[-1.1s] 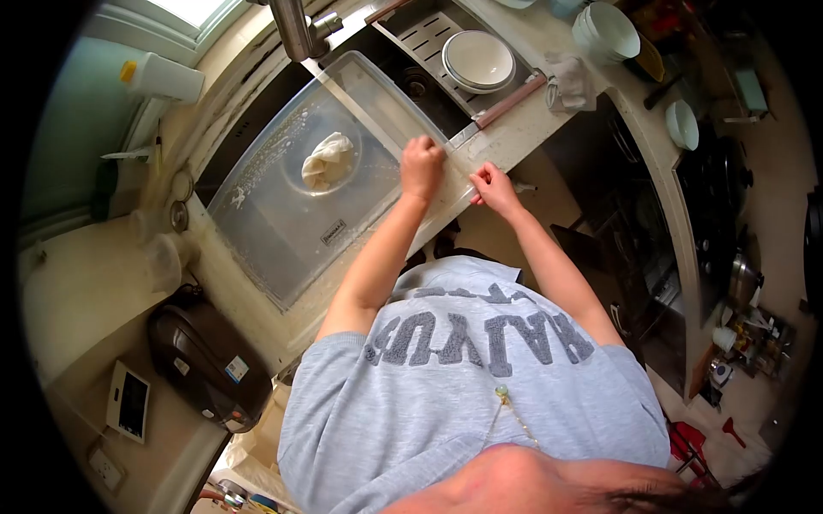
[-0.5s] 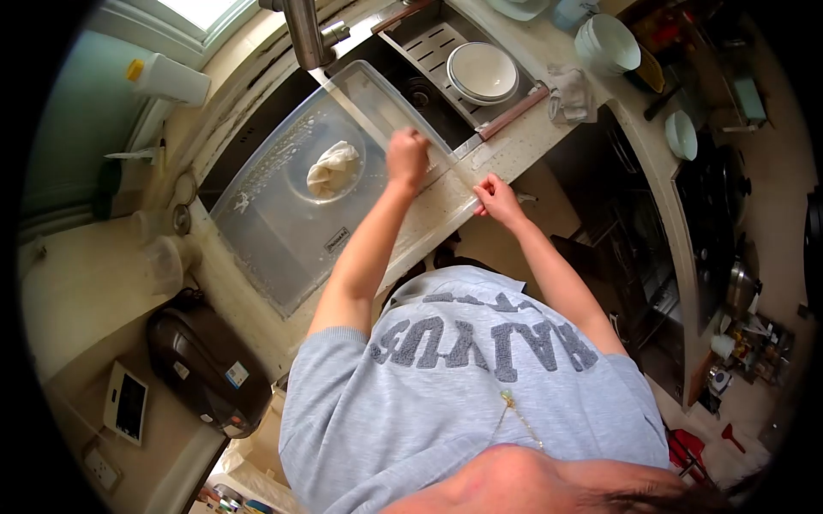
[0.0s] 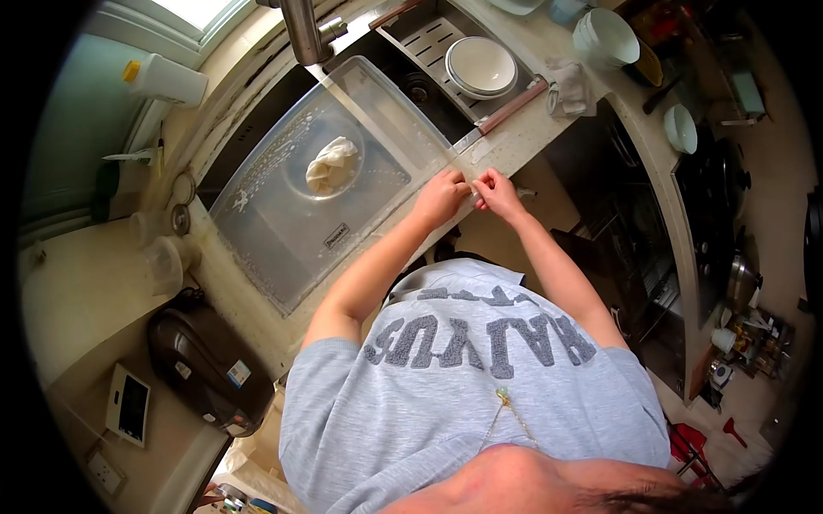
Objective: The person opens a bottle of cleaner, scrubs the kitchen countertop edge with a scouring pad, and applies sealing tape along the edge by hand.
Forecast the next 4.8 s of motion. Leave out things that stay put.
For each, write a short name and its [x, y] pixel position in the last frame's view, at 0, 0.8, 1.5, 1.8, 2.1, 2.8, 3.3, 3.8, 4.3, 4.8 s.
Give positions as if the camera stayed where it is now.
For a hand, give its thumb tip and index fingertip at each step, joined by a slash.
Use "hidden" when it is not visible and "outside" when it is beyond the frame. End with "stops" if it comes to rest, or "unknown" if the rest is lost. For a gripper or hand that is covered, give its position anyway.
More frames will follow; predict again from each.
left hand: [466, 196]/[468, 194] [441, 162]/[441, 161] [413, 126]/[413, 126] [448, 170]/[448, 171] [466, 191]/[468, 189] [453, 201]/[457, 200] [453, 203]/[460, 200] [455, 200]/[459, 197] [435, 216]/[440, 216] [452, 203]/[457, 202]

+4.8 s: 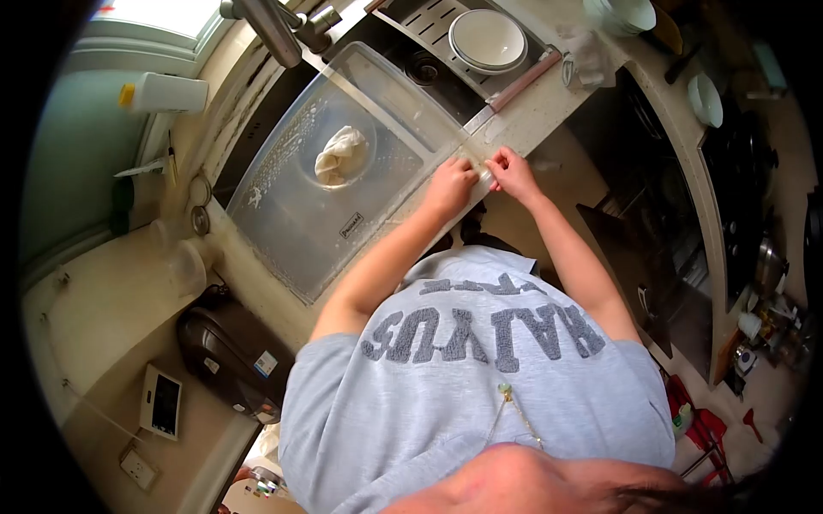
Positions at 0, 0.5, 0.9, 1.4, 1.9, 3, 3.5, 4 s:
left hand: [467, 186]/[472, 185] [483, 172]/[483, 170] [427, 122]/[428, 122] [443, 135]/[445, 133] [444, 135]/[445, 138] [436, 105]/[439, 104] [454, 121]/[457, 121] [470, 141]/[476, 142]

